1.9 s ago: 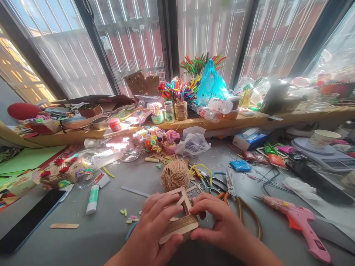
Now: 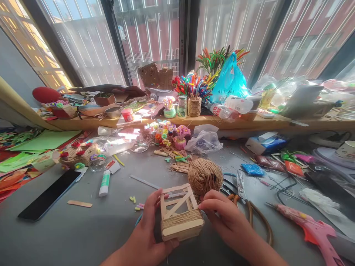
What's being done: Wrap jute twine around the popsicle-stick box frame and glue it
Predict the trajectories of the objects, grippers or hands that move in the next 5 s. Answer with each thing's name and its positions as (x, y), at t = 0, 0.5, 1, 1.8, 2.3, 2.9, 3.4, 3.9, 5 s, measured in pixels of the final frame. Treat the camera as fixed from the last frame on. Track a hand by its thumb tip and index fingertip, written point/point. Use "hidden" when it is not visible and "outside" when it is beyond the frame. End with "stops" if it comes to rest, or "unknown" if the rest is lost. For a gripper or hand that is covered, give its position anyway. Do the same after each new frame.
popsicle-stick box frame: (180, 214) (179, 213) (186, 215) (189, 211) (188, 211) (186, 209) (186, 209) (187, 207) (190, 207)
left hand: (175, 239)/(161, 191) (170, 232)/(162, 189) (178, 235)/(189, 197) (186, 228)/(167, 185) (182, 233)/(164, 189) (178, 226)/(168, 190) (176, 226)/(178, 199) (177, 224)/(183, 202) (196, 227)/(198, 195)
right hand: (207, 209)/(198, 212) (200, 233)/(198, 214) (200, 236)/(197, 214) (210, 201)/(197, 198) (214, 209)/(197, 203) (204, 227)/(201, 209) (203, 232)/(201, 212) (204, 230)/(201, 209) (203, 222)/(199, 209)

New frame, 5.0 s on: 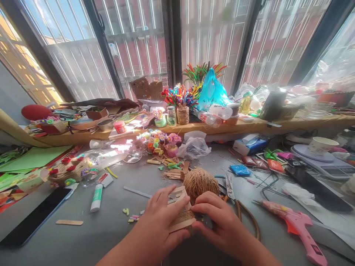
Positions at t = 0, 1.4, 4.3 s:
ball of jute twine: (201, 185) (192, 171) (141, 155)
left hand: (188, 233)/(189, 200) (195, 237)/(197, 211) (196, 237)/(197, 211)
right hand: (192, 225)/(189, 213) (185, 166)/(189, 157) unknown

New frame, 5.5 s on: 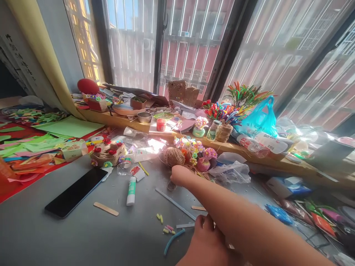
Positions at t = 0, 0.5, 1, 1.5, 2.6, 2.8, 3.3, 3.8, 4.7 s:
popsicle-stick box frame: hidden (233, 232) (234, 239) (233, 237) (230, 242) (221, 240) (215, 235) (224, 237) (231, 241)
left hand: (244, 255)/(243, 229) outside/(251, 246) outside/(248, 239) (237, 260)/(242, 234) (221, 265)/(203, 208) (212, 263)/(198, 208) (201, 251)/(197, 202) (209, 248)/(212, 227) outside/(233, 211)
right hand: (168, 178)/(169, 172) (228, 203)/(218, 199) (247, 241)/(245, 248) (245, 242)/(241, 244) (251, 240)/(244, 243) (255, 243)/(242, 244) (255, 244)/(241, 247) outside/(240, 250) outside/(240, 250)

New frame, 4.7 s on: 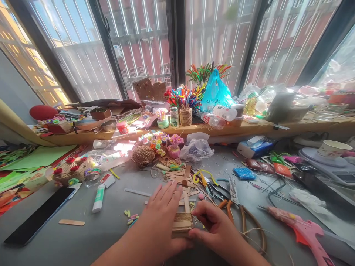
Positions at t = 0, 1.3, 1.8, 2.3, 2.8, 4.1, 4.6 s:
popsicle-stick box frame: (181, 216) (174, 215) (175, 213) (177, 215) (182, 213) (172, 218) (177, 216)
left hand: (190, 243)/(185, 189) (167, 237)/(158, 190) (162, 228)/(168, 208) (176, 237)/(183, 202) (182, 235)/(180, 187) (160, 235)/(164, 211) (177, 241)/(181, 191)
right hand: (189, 235)/(192, 221) (190, 240)/(195, 226) (190, 241)/(196, 225) (190, 239)/(193, 226) (195, 214)/(193, 217) (185, 239)/(186, 224) (186, 238)/(186, 221)

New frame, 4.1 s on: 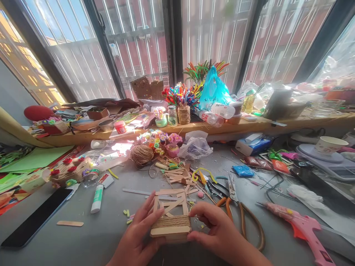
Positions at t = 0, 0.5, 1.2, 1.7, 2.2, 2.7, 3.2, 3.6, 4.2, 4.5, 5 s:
popsicle-stick box frame: (171, 216) (177, 215) (175, 214) (174, 215) (173, 213) (178, 209) (179, 207) (177, 218) (173, 219) (172, 218) (179, 218)
left hand: (159, 234)/(163, 211) (177, 240)/(180, 190) (168, 233)/(152, 190) (165, 233)/(154, 194) (160, 228)/(163, 208) (177, 229)/(180, 188) (180, 230)/(180, 179) (177, 237)/(161, 192) (160, 235)/(156, 201) (157, 230)/(160, 212) (185, 240)/(189, 191)
right hand: (184, 238)/(185, 222) (185, 236)/(186, 220) (197, 206)/(192, 208) (191, 240)/(190, 216) (189, 234)/(188, 216) (190, 228)/(190, 214) (196, 210)/(190, 212) (194, 213)/(190, 217) (189, 245)/(186, 224) (189, 243)/(186, 226) (190, 230)/(184, 220)

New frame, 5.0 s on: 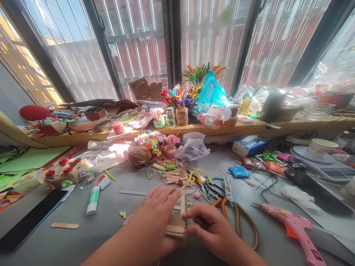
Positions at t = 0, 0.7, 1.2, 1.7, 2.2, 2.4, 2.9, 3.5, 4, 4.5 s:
popsicle-stick box frame: (176, 219) (168, 219) (166, 220) (166, 218) (167, 215) (167, 214) (172, 216) (172, 216) (170, 221) (168, 222)
left hand: (182, 242)/(186, 192) (159, 237)/(152, 192) (159, 240)/(150, 195) (158, 233)/(162, 207) (171, 234)/(189, 219) (171, 234)/(188, 221) (177, 240)/(179, 191) (166, 234)/(159, 190) (152, 227)/(154, 205) (147, 223)/(152, 214)
right hand: (186, 231)/(181, 221) (194, 215)/(185, 218) (184, 245)/(184, 224) (185, 238)/(183, 225) (180, 239)/(181, 226) (180, 237)/(180, 224) (184, 219)/(180, 223) (191, 214)/(187, 219) (188, 221)/(183, 226) (187, 223)/(182, 228)

